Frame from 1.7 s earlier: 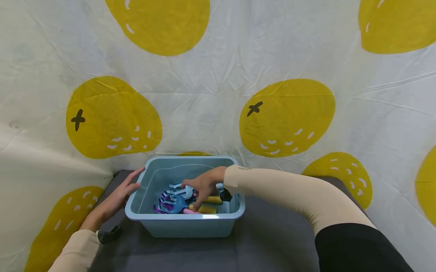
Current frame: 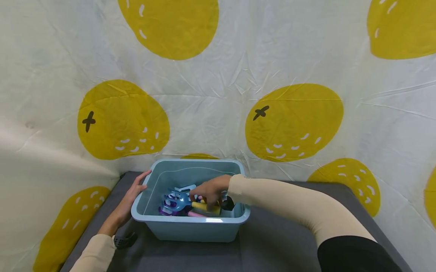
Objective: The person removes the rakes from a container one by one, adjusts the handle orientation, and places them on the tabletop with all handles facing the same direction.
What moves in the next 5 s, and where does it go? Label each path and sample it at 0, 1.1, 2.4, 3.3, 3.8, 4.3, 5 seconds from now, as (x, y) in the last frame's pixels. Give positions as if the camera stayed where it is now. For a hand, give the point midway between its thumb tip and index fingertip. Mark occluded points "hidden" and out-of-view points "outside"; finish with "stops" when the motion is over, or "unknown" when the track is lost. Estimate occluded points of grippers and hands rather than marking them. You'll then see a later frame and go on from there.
blue rake with yellow handle: (193, 204) (254, 159) (318, 201) (325, 210) (324, 209) (332, 220) (332, 220)
right hand: (204, 208) (260, 165) (326, 206) (334, 215) (333, 212) (325, 183) (283, 164)

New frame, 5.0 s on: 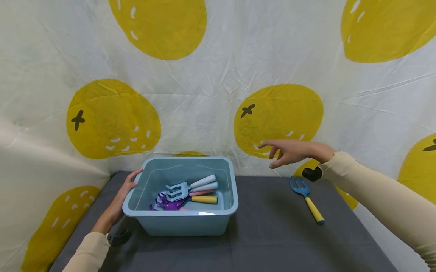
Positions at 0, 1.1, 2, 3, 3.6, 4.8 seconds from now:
light blue rake with pale handle: (191, 187) (191, 187) (191, 187) (192, 189) (200, 166) (267, 168)
right hand: (269, 157) (211, 167) (202, 188) (201, 189) (209, 171) (275, 176)

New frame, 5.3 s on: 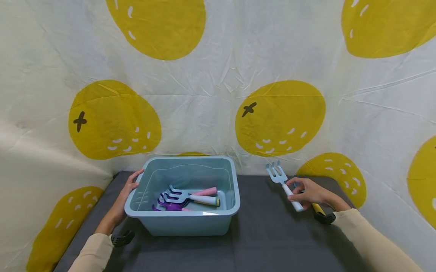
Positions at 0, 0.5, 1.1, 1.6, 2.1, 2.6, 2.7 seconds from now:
light blue rake with pale handle: (285, 187) (292, 196) stops
right hand: (293, 192) (299, 201) (300, 203) (301, 203) (297, 186) (279, 161) (274, 158)

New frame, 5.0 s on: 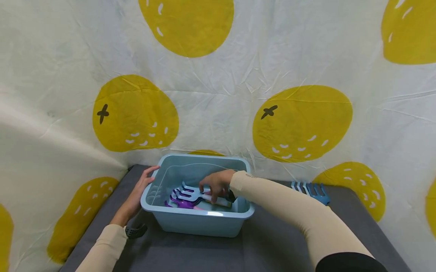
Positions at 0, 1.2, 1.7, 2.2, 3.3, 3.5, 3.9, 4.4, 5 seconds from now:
light blue rake with pale handle: (204, 196) (203, 195) (209, 182) (230, 164) (276, 170) (281, 177) (286, 189) (290, 202) (293, 206)
right hand: (211, 200) (212, 199) (218, 185) (239, 170) (282, 177) (288, 184) (293, 196) (295, 208) (299, 212)

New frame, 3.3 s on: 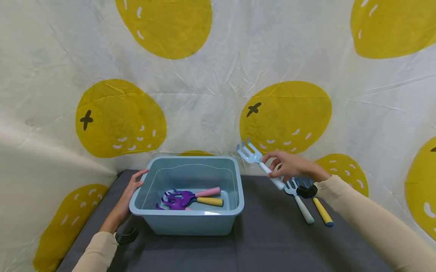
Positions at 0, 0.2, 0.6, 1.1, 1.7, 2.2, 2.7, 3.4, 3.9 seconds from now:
light blue rake with pale handle: (262, 165) (268, 172) (275, 183) (279, 196) (282, 199) stops
right hand: (270, 171) (275, 178) (281, 189) (285, 202) (288, 205) (288, 203) (279, 180) (254, 159) (234, 159)

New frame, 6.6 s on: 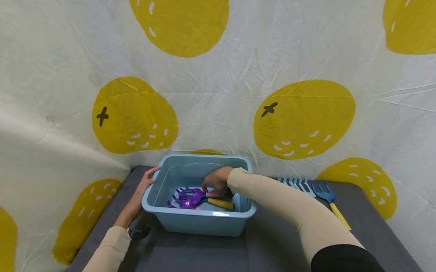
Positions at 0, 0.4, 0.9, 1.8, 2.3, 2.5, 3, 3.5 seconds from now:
purple rake with pink handle: (206, 195) (206, 193) (205, 191) (202, 188) (198, 185) (198, 184) (201, 173) (215, 162)
right hand: (214, 196) (215, 194) (215, 193) (207, 190) (201, 186) (202, 186) (211, 178) (225, 169)

